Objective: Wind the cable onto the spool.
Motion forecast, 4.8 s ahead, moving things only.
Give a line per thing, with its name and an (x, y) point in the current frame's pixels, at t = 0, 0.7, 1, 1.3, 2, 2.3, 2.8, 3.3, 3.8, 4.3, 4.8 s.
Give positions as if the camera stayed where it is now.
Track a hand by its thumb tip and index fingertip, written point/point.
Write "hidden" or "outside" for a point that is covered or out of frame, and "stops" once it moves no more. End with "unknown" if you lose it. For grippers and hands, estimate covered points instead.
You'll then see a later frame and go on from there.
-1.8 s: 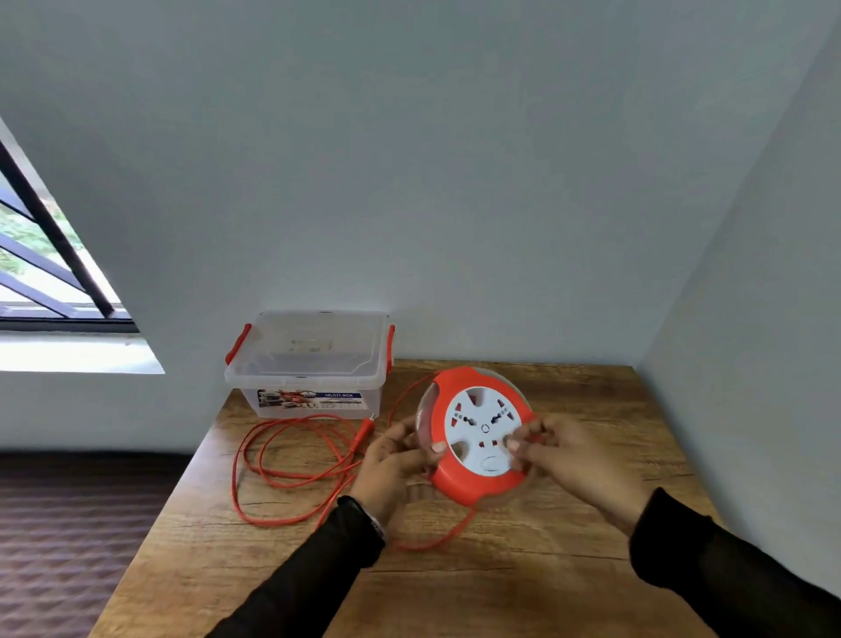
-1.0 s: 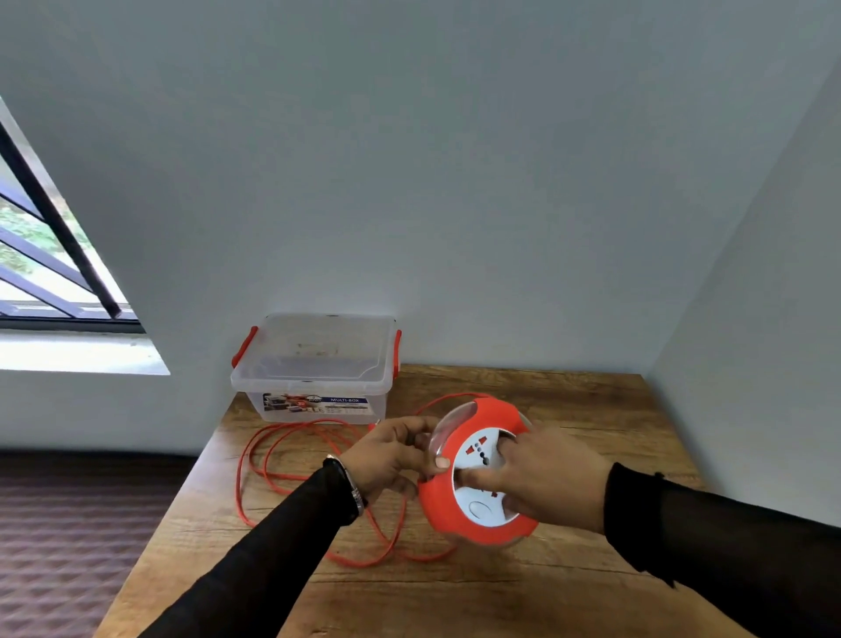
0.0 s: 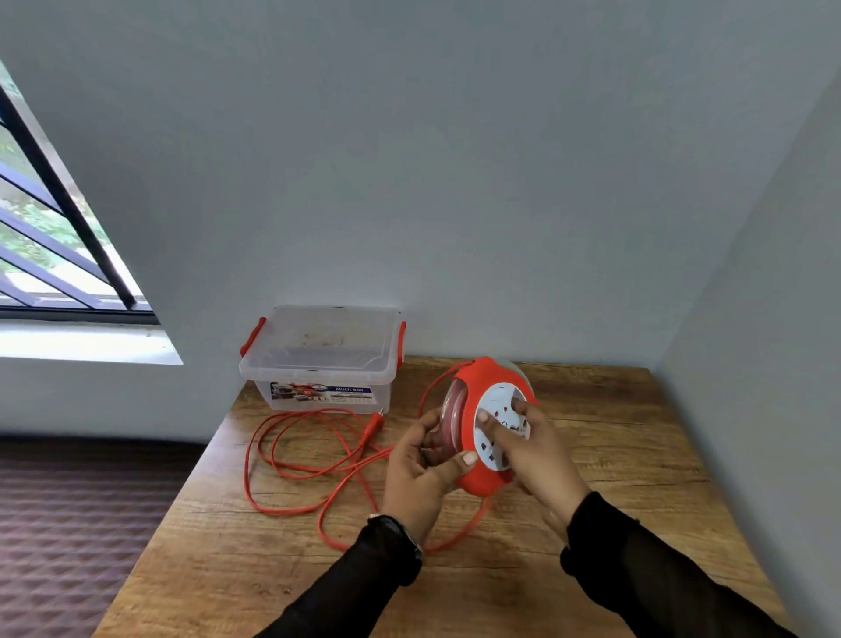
orange and white cable spool: (488, 426) (487, 429) (484, 463) (479, 495) (501, 422) (500, 410) (496, 414) (481, 456) (487, 442) (499, 421) (499, 425)
orange cable with plug: (328, 471) (321, 468) (303, 460) (299, 462) (330, 467) (340, 465) (336, 466) (290, 462) (304, 464) (337, 472) (335, 480)
left hand: (474, 458)/(455, 413) (445, 425)/(451, 405) (451, 435)/(465, 411) (455, 459)/(467, 439) (478, 450)/(468, 405) (487, 451)/(468, 404) (480, 429)/(466, 412) (462, 430)/(461, 421) (468, 436)/(460, 419) (481, 444)/(464, 419) (470, 440)/(461, 423)
right hand: (476, 412)/(501, 393) (514, 439)/(503, 403) (504, 481)/(456, 456) (516, 522)/(449, 500) (490, 445)/(494, 388) (493, 394)/(503, 392) (480, 422)/(472, 429) (501, 486)/(456, 440) (482, 471)/(474, 408) (485, 423)/(511, 395) (494, 418)/(488, 428)

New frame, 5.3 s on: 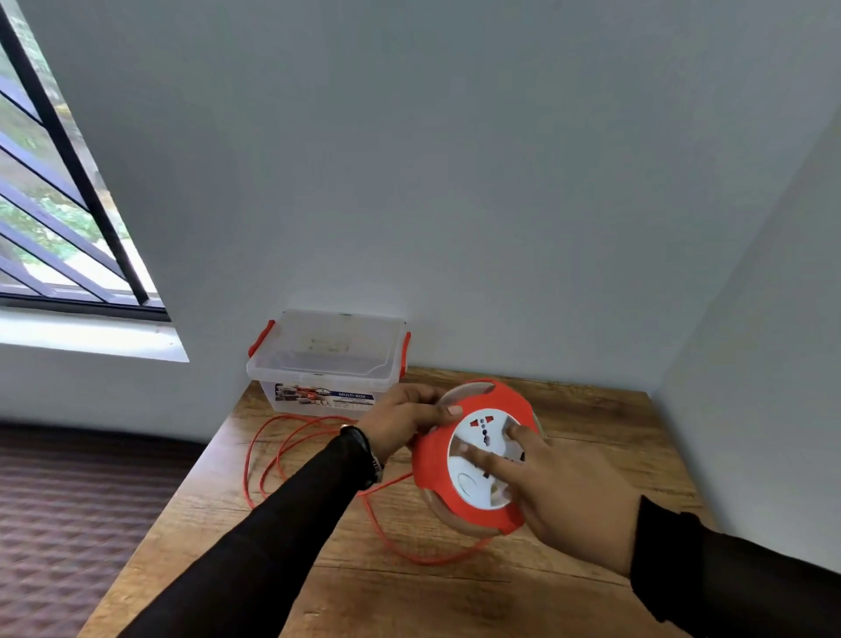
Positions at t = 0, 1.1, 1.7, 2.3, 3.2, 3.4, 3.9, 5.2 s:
orange and white cable spool: (478, 456) (518, 420) (498, 418) (486, 451) (476, 419) (486, 404) (498, 402) (517, 421)
orange cable with plug: (296, 447) (339, 486) (344, 483) (369, 491) (370, 491) (387, 485) (365, 479) (384, 468)
left hand: (459, 411)/(465, 412) (488, 436)/(481, 414) (471, 435)/(462, 414) (455, 434)/(459, 416) (445, 418)/(448, 390) (454, 415)/(451, 388) (477, 428)/(462, 397) (493, 429)/(480, 414)
right hand: (494, 488)/(456, 434) (498, 438)/(516, 387) (497, 451)/(496, 430) (511, 476)/(456, 440) (490, 466)/(465, 413) (476, 429)/(477, 378) (488, 391)/(509, 384) (527, 443)/(499, 398)

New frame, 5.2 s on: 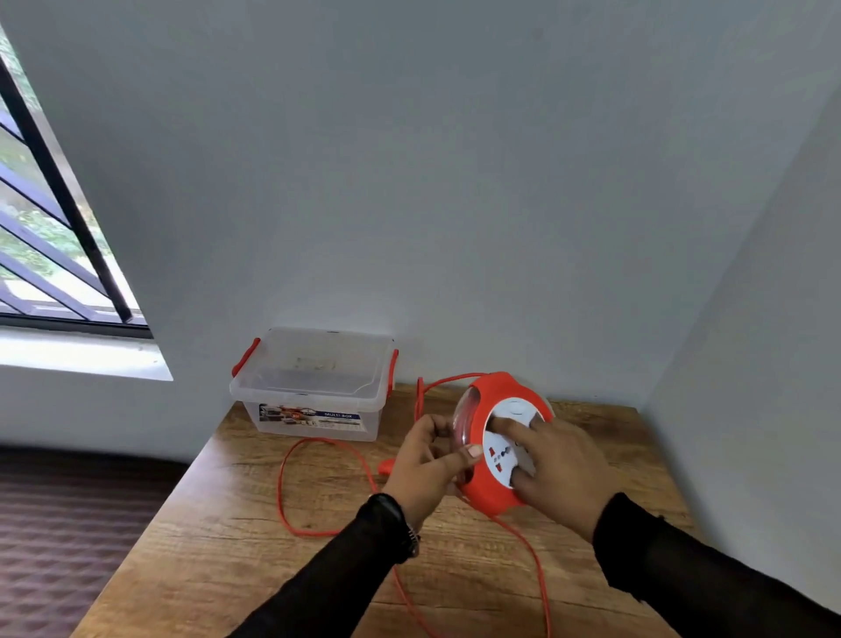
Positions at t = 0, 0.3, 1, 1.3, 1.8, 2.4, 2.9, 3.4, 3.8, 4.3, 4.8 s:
orange and white cable spool: (503, 442) (508, 436) (523, 444) (533, 463) (534, 489) (535, 487) (528, 499) (530, 503) (529, 504) (522, 423) (516, 417)
orange cable with plug: (368, 493) (384, 507) (458, 471) (442, 498) (423, 508) (397, 523) (403, 533) (446, 506) (452, 535) (430, 506) (414, 480)
left hand: (479, 451)/(466, 436) (491, 456)/(471, 436) (471, 407)/(443, 410) (461, 405)/(446, 417) (457, 485)/(449, 485) (455, 514)/(456, 517) (474, 538)/(474, 532) (397, 389)/(400, 393) (361, 463)/(373, 454) (527, 507)/(519, 497) (503, 444)/(496, 413)
right hand: (514, 465)/(486, 419) (498, 452)/(506, 405) (521, 429)/(536, 413) (526, 451)/(546, 429) (519, 485)/(540, 451) (522, 475)/(540, 449) (511, 498)/(525, 460) (516, 506)/(522, 472) (524, 509)/(524, 467) (518, 449)/(515, 400) (515, 403)/(508, 414)

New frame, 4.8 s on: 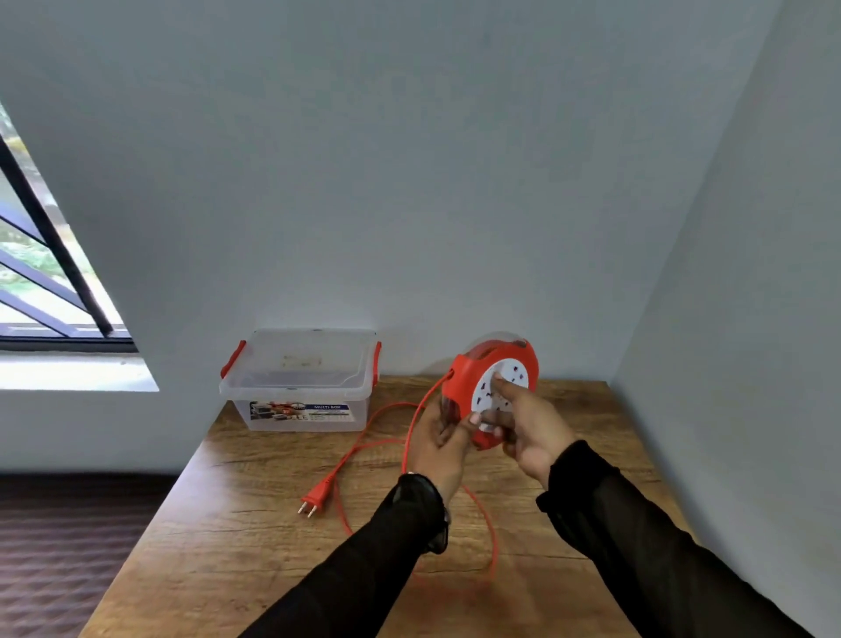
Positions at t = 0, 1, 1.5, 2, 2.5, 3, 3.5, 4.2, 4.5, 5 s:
orange and white cable spool: (491, 388) (476, 395) (475, 382) (469, 374) (450, 390) (460, 417) (467, 382) (471, 359) (449, 369) (450, 409)
orange cable with plug: (402, 454) (416, 509) (407, 505) (371, 443) (378, 530) (382, 530) (403, 523) (364, 438) (397, 518) (350, 459)
left hand: (480, 412)/(472, 385) (452, 381)/(437, 377) (454, 386)/(437, 381) (450, 399)/(434, 386) (429, 389)/(423, 379) (441, 400)/(442, 390) (443, 390)/(424, 381) (454, 399)/(440, 386) (424, 382)/(417, 379) (429, 387)/(423, 387)
right hand: (490, 376)/(485, 388) (468, 417)/(454, 359) (454, 387)/(482, 349) (469, 368)/(461, 379) (478, 410)/(465, 380) (460, 440)/(430, 385) (450, 394)/(467, 350) (466, 371)/(459, 368) (464, 389)/(457, 384) (502, 439)/(455, 424)

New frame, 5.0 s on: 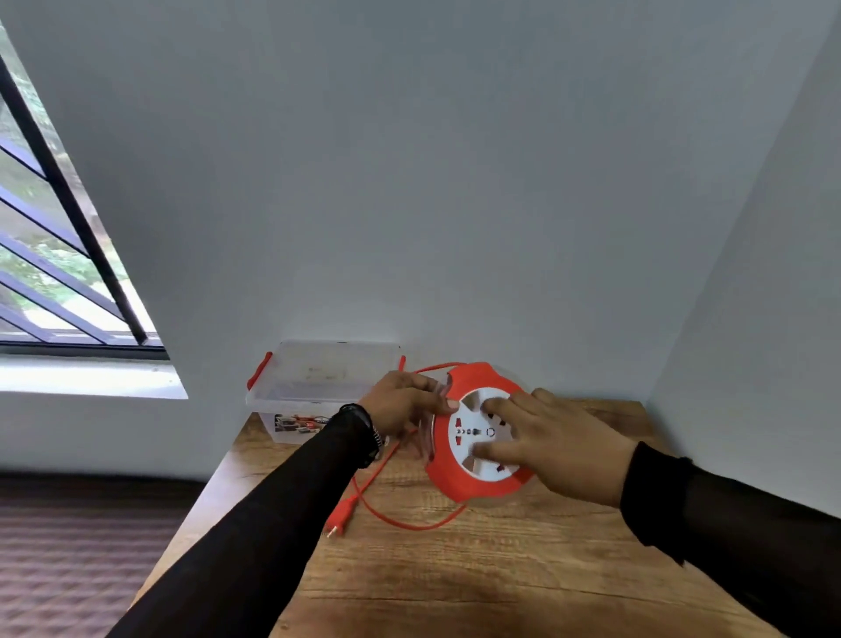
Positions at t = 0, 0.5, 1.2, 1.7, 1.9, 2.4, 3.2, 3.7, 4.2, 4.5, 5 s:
orange and white cable spool: (478, 431) (488, 442) (492, 367) (494, 389) (486, 388) (460, 412) (477, 401) (494, 353) (494, 359) (476, 367) (461, 415)
orange cable with plug: (374, 480) (380, 504) (377, 457) (380, 466) (372, 468) (387, 459) (392, 467) (381, 387) (405, 406) (394, 362) (427, 354)
left hand: (456, 408)/(450, 407) (469, 425)/(470, 413) (474, 389)/(455, 370) (474, 424)/(458, 398) (462, 417)/(450, 392) (443, 389)/(442, 390) (455, 385)/(456, 381) (480, 373)/(465, 350) (474, 401)/(459, 374) (447, 377)/(439, 364) (439, 380)/(439, 392)
right hand: (533, 465)/(483, 448) (523, 464)/(475, 461) (475, 378)/(502, 346) (501, 401)/(497, 402) (497, 404)/(489, 404) (499, 448)/(450, 415) (485, 422)/(454, 371) (482, 353)/(508, 333) (513, 354)/(487, 377) (491, 370)/(481, 381) (486, 437)/(445, 406)

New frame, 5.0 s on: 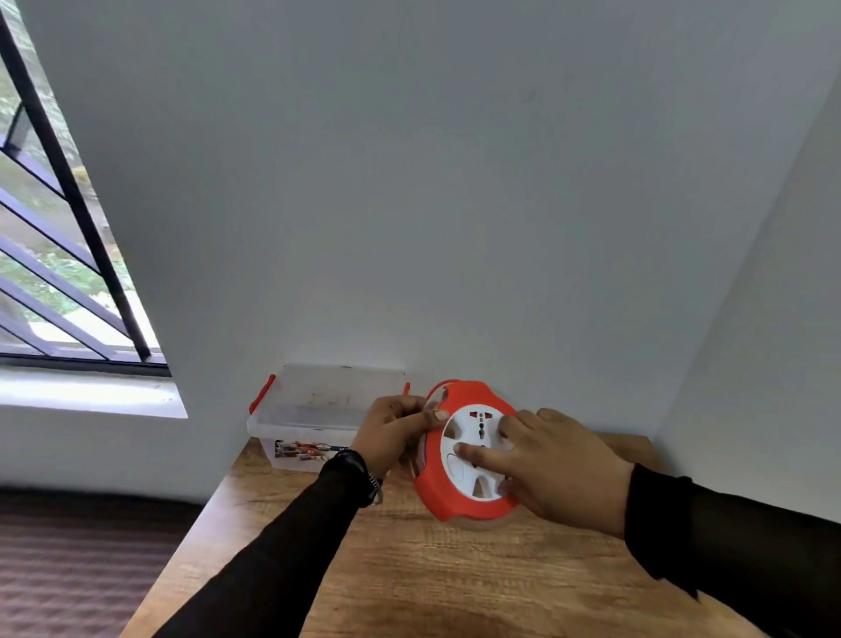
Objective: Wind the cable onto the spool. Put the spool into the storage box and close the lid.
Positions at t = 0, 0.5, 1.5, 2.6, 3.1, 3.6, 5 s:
orange and white cable spool: (470, 454) (481, 475) (488, 443) (659, 582) (666, 575) stops
orange cable with plug: (435, 387) (440, 409) (439, 380) (578, 547) (574, 541) (569, 534) hidden
clear lidded storage box with red latches: (326, 414) (326, 414) (326, 414) (326, 414) (326, 414) (324, 460) (433, 542)
left hand: (446, 413)/(446, 425) (460, 445)/(459, 438) (459, 441)/(449, 430) (562, 536)/(523, 508) (387, 438)/(348, 400) (414, 531)/(404, 489) (330, 498)/(335, 526)
right hand: (494, 475)/(452, 441) (486, 497)/(451, 442) (475, 432)/(486, 427) (646, 558)/(662, 552) (408, 461)/(409, 440) (412, 451)/(431, 420) (523, 491)/(518, 520)

